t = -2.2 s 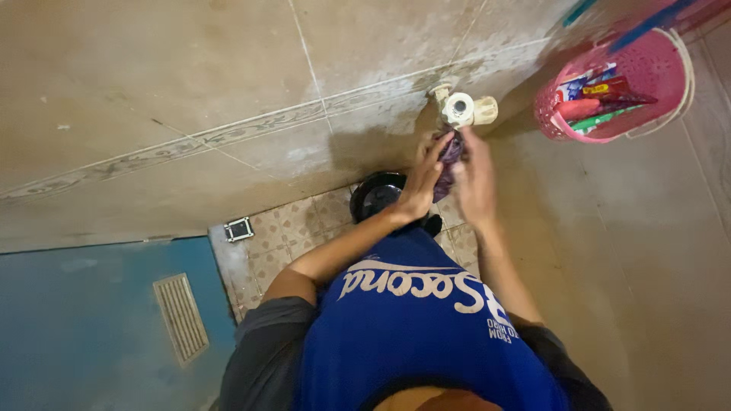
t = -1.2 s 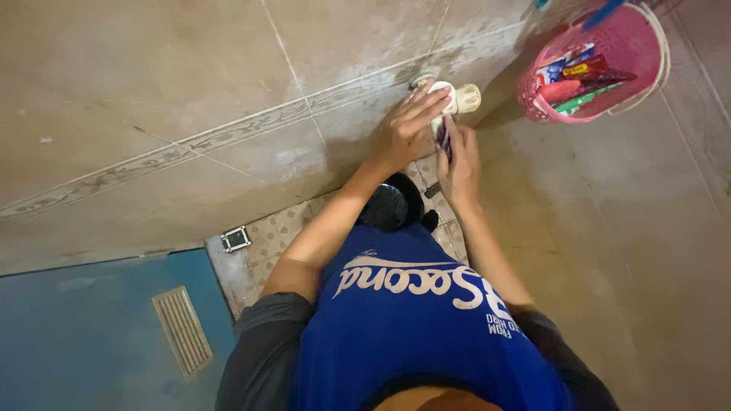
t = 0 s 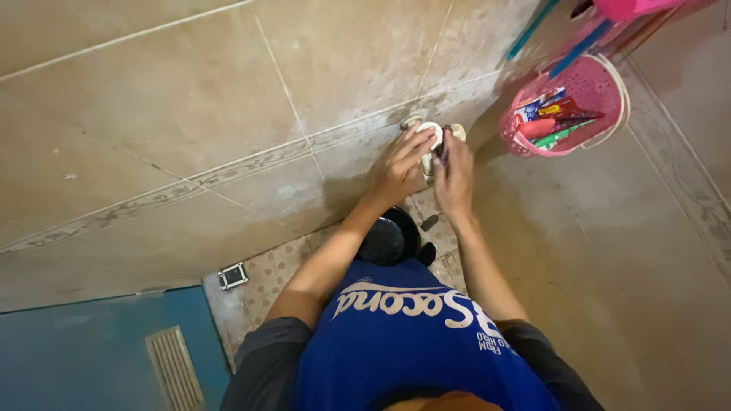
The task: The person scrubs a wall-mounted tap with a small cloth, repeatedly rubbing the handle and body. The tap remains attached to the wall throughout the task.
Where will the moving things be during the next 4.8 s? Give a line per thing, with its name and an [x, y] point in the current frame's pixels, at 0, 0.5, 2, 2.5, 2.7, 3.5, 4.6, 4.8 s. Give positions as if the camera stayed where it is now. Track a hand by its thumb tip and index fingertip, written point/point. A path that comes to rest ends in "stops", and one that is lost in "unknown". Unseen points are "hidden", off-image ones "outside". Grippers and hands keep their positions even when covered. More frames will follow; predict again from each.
small purple cloth: [442, 151] [438, 153] [444, 164] [441, 159] [447, 140] [464, 147] [451, 156] [468, 144]
left hand: [414, 157]/[435, 135] [415, 161]/[436, 138] [429, 150]/[426, 122] stops
right hand: [441, 163]/[450, 135] [433, 163]/[443, 138] [445, 162]/[445, 145] [453, 154]/[451, 141] [440, 154]/[443, 133] [463, 143]/[467, 138] [448, 151]/[449, 146] [464, 134]/[465, 132]

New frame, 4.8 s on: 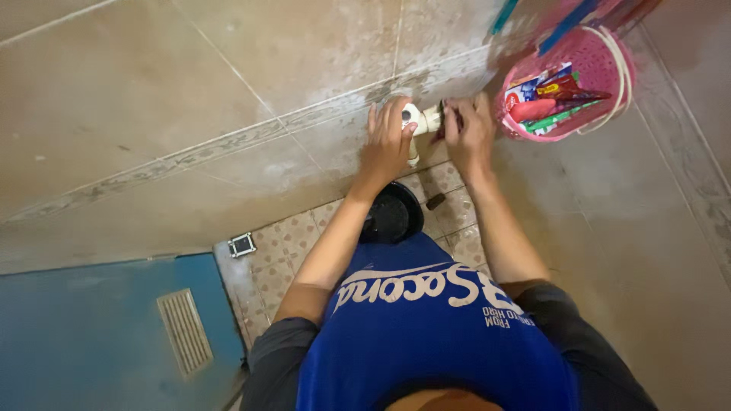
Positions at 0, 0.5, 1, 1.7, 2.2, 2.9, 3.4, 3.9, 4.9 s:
small purple cloth: [450, 121] [444, 119] [437, 126] [428, 136] [439, 122] [427, 128] [424, 142] [428, 139] [435, 137]
right hand: [445, 111]/[446, 109] [445, 101]/[445, 97] [437, 110]/[438, 103] [430, 119]/[428, 116] [436, 117]/[437, 113] [427, 130]/[429, 126] [420, 137]/[422, 133] [423, 133]/[425, 129] [432, 131]/[434, 129]

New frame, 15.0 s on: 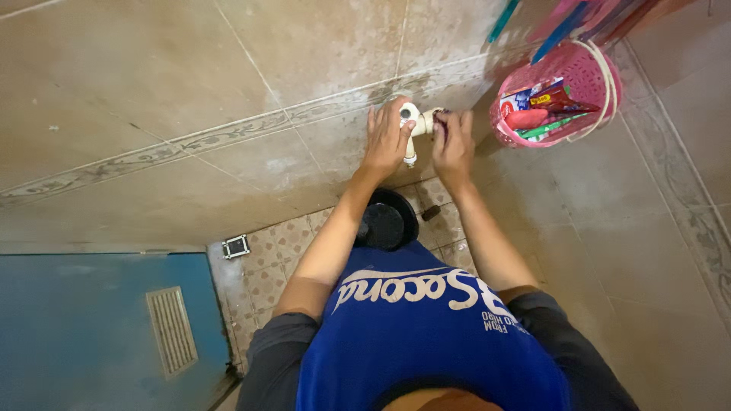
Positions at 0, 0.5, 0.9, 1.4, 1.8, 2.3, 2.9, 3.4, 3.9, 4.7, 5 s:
small purple cloth: [441, 127] [433, 128] [442, 123] [439, 123] [441, 125] [440, 124] [424, 134] [427, 145] [434, 140] [436, 151] [431, 149]
right hand: [439, 123]/[440, 116] [430, 132]/[431, 125] [443, 121]/[444, 115] [436, 125]/[437, 119] [441, 124]/[441, 119] [440, 126]/[439, 119] [427, 135]/[426, 129] [432, 119]/[428, 115] [437, 118]/[435, 115] [450, 137]/[451, 136] [439, 133]/[428, 129]

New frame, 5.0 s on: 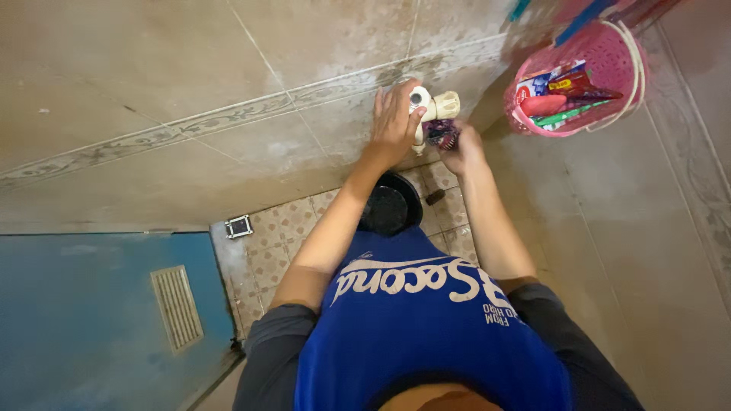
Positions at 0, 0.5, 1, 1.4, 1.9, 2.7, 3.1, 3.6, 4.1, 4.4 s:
small purple cloth: [442, 135] [449, 110] [431, 114] [427, 124] [422, 135] [425, 128] [420, 133] stops
left hand: [422, 108]/[416, 81] [420, 108]/[414, 80] [421, 109]/[416, 78] [420, 106]/[415, 76] [415, 115]/[421, 78] [413, 118]/[428, 89] [409, 120]/[425, 90] stops
right hand: [451, 118]/[439, 114] [451, 110]/[456, 93] [429, 117]/[430, 97] [427, 109]/[428, 92] [423, 135]/[428, 113] [432, 130]/[437, 112] [425, 140]/[434, 120] [416, 139]/[427, 118] [415, 144]/[423, 121] [421, 143]/[426, 122]

